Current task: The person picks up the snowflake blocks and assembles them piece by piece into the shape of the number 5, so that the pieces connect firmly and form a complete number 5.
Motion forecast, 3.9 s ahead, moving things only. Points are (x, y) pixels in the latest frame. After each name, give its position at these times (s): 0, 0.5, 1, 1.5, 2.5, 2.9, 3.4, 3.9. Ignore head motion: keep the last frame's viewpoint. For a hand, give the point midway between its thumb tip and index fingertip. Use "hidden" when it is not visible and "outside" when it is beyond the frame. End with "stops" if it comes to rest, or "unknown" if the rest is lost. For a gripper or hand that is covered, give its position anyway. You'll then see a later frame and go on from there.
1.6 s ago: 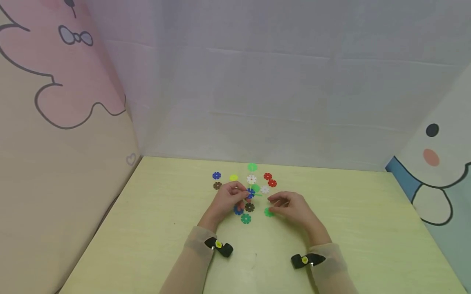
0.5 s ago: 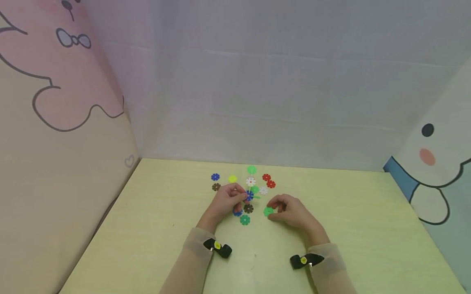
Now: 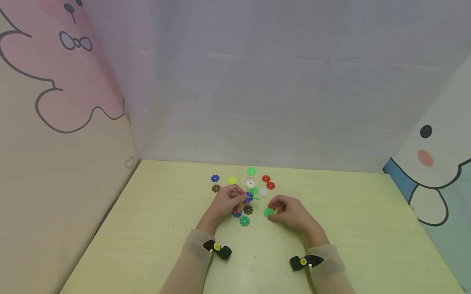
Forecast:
green snowflake block: (269, 212) (269, 206) (267, 201) (264, 200) stops
right hand: (268, 213) (268, 203) (267, 199) stops

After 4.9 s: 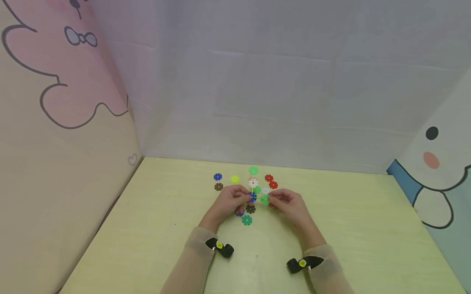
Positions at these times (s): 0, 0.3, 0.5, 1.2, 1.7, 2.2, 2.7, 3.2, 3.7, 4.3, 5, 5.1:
red snowflake block: (273, 185) (273, 185) (273, 185) (273, 185) (274, 185) (278, 190) (279, 196) (277, 197) (274, 196) stops
right hand: (268, 198) (275, 196) (277, 192) (273, 184) (273, 185) (276, 192) (277, 196) (276, 199) (274, 199) (273, 199) stops

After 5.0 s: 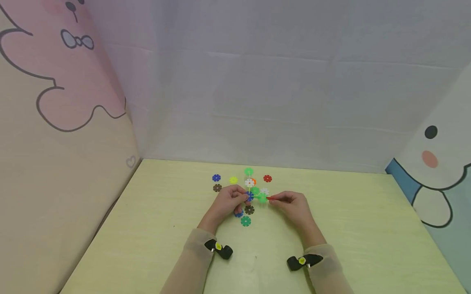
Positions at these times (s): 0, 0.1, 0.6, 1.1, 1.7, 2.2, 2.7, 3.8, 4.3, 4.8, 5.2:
right hand: (269, 200) (269, 201) (268, 201) (268, 201) (267, 199) (267, 199) (270, 196) (269, 177) (268, 178) (267, 179) (270, 182)

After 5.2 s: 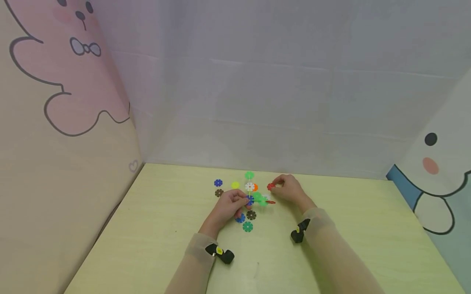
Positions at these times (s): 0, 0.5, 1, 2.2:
red snowflake block: (271, 187) (275, 189) (281, 198) (278, 201)
right hand: (271, 187) (275, 188) (279, 196) (278, 199)

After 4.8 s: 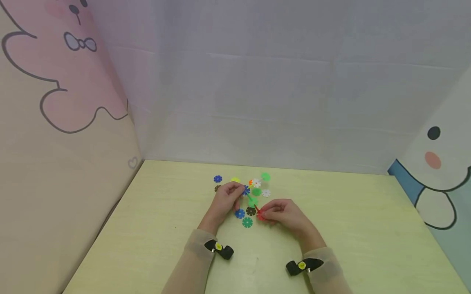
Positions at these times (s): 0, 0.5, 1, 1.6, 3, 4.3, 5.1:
multicolored snowflake block assembly: (256, 184) (265, 176) (268, 176) (264, 174) stops
green snowflake block: (253, 203) (254, 187) (255, 188) (251, 184) stops
red snowflake block: (258, 209) (256, 196) (255, 195) (251, 191) stops
red snowflake block: (262, 216) (257, 204) (255, 202) (251, 198) stops
left hand: (243, 189) (246, 189) (252, 201) (248, 197) stops
right hand: (261, 214) (258, 204) (256, 202) (262, 200) (265, 191) (269, 200) (263, 199)

